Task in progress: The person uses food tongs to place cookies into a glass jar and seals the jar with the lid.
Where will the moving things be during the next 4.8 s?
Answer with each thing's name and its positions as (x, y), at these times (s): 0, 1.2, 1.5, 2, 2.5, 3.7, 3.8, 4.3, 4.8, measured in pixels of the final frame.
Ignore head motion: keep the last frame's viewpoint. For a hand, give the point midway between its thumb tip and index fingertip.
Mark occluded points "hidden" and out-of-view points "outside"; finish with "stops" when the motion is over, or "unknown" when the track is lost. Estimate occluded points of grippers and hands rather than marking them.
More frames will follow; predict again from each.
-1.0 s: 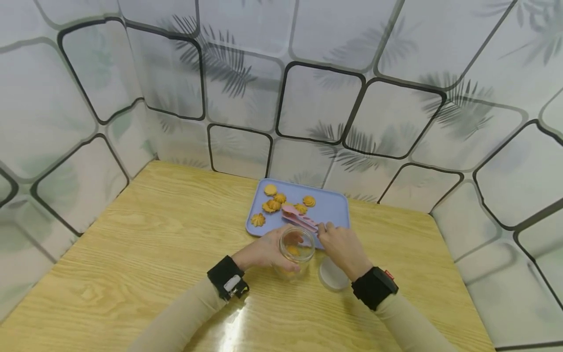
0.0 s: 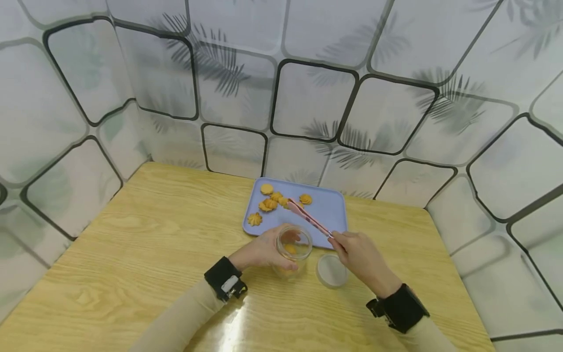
pink food tongs: (315, 222) (335, 266) (335, 264) (336, 223) (314, 217) (313, 220) (313, 220) (317, 222) (322, 222)
golden cookie: (283, 201) (294, 237) hidden hidden hidden hidden hidden hidden hidden
right hand: (330, 242) (353, 289) (354, 288) (344, 243) (323, 231) (325, 237) (326, 237) (330, 241) (336, 246)

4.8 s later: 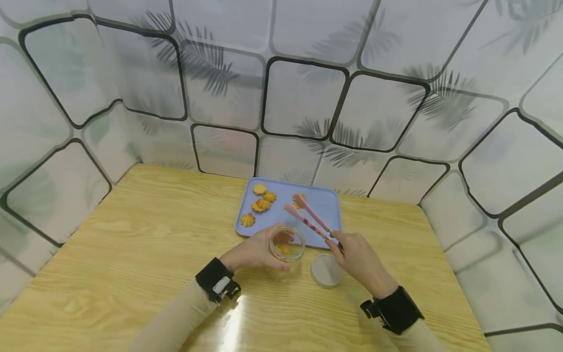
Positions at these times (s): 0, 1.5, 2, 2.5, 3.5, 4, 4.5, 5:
pink food tongs: (315, 222) (318, 261) (320, 253) (305, 225) (287, 212) (293, 213) (313, 219) (329, 245)
golden cookie: (296, 206) (290, 239) hidden hidden hidden hidden hidden hidden
golden cookie: (263, 204) (263, 204) (263, 204) (263, 204) (262, 204) (266, 202) (281, 200) (296, 212)
right hand: (329, 246) (334, 281) (335, 270) (320, 234) (303, 222) (311, 225) (331, 233) (347, 265)

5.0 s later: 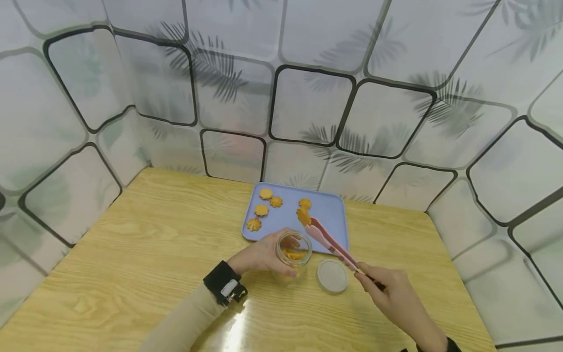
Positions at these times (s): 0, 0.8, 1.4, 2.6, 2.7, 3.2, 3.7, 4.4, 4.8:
pink food tongs: (335, 249) (336, 273) (334, 266) (292, 221) (290, 221) (280, 217) (287, 217) (317, 222) (330, 241)
golden cookie: (304, 216) (297, 247) hidden hidden hidden hidden hidden hidden hidden
golden cookie: (261, 210) (261, 210) (261, 210) (261, 210) (261, 210) (259, 207) (262, 206) (286, 200) (296, 214)
right hand: (354, 270) (357, 296) (354, 287) (308, 232) (306, 231) (302, 223) (306, 228) (332, 241) (350, 265)

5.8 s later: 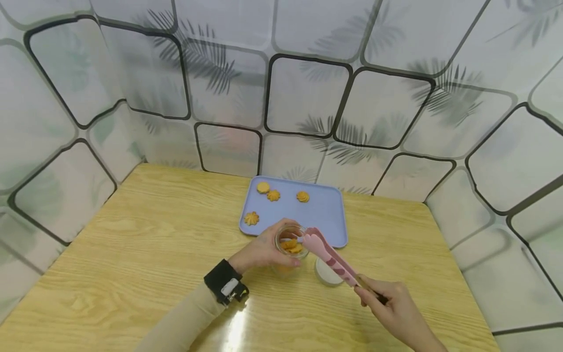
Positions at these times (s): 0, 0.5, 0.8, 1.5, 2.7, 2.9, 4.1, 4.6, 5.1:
pink food tongs: (335, 261) (329, 225) (297, 228) (273, 220) (314, 219) (320, 218) (330, 252) (331, 255) (340, 224)
golden cookie: (252, 218) (252, 218) (252, 218) (249, 217) (283, 209) (288, 207) (289, 238) (291, 244) (296, 245)
right hand: (355, 285) (338, 245) (313, 238) (296, 233) (333, 237) (338, 237) (351, 270) (353, 272) (354, 246)

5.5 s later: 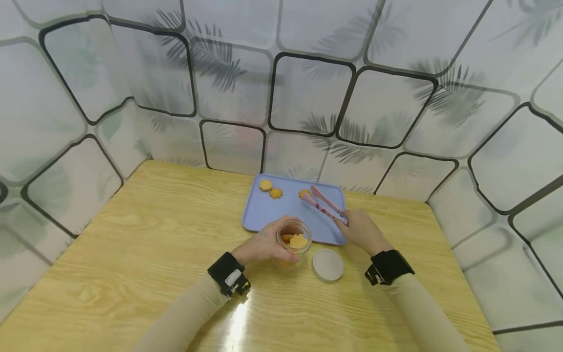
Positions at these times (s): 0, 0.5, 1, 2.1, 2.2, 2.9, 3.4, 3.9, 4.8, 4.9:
pink food tongs: (324, 204) (321, 202) (320, 206) (332, 226) (333, 231) (327, 248) (324, 247) (324, 224) (293, 198) (291, 199)
golden cookie: (304, 194) (306, 192) (306, 194) (303, 207) (301, 212) (293, 231) (288, 237) hidden hidden hidden
right hand: (338, 223) (333, 219) (336, 226) (349, 253) (351, 258) (348, 266) (346, 264) (341, 247) (307, 215) (304, 214)

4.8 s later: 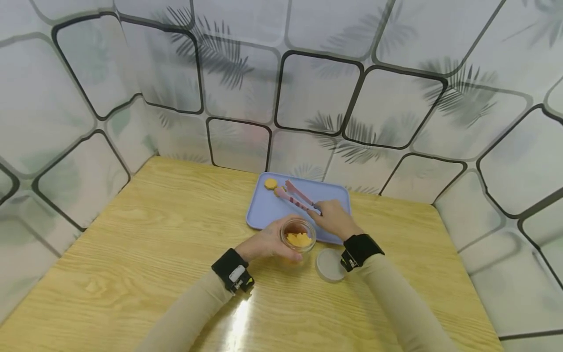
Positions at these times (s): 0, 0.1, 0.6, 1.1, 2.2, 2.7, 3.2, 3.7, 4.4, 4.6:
pink food tongs: (298, 198) (296, 198) (296, 198) (313, 208) (326, 245) (324, 224) (307, 199) (293, 199) (287, 191) (289, 192)
golden cookie: (282, 191) (281, 190) (281, 192) (287, 197) (290, 236) (291, 236) hidden hidden hidden hidden
right hand: (312, 214) (309, 213) (314, 216) (332, 232) (346, 261) (343, 244) (322, 217) (306, 210) (299, 203) (304, 207)

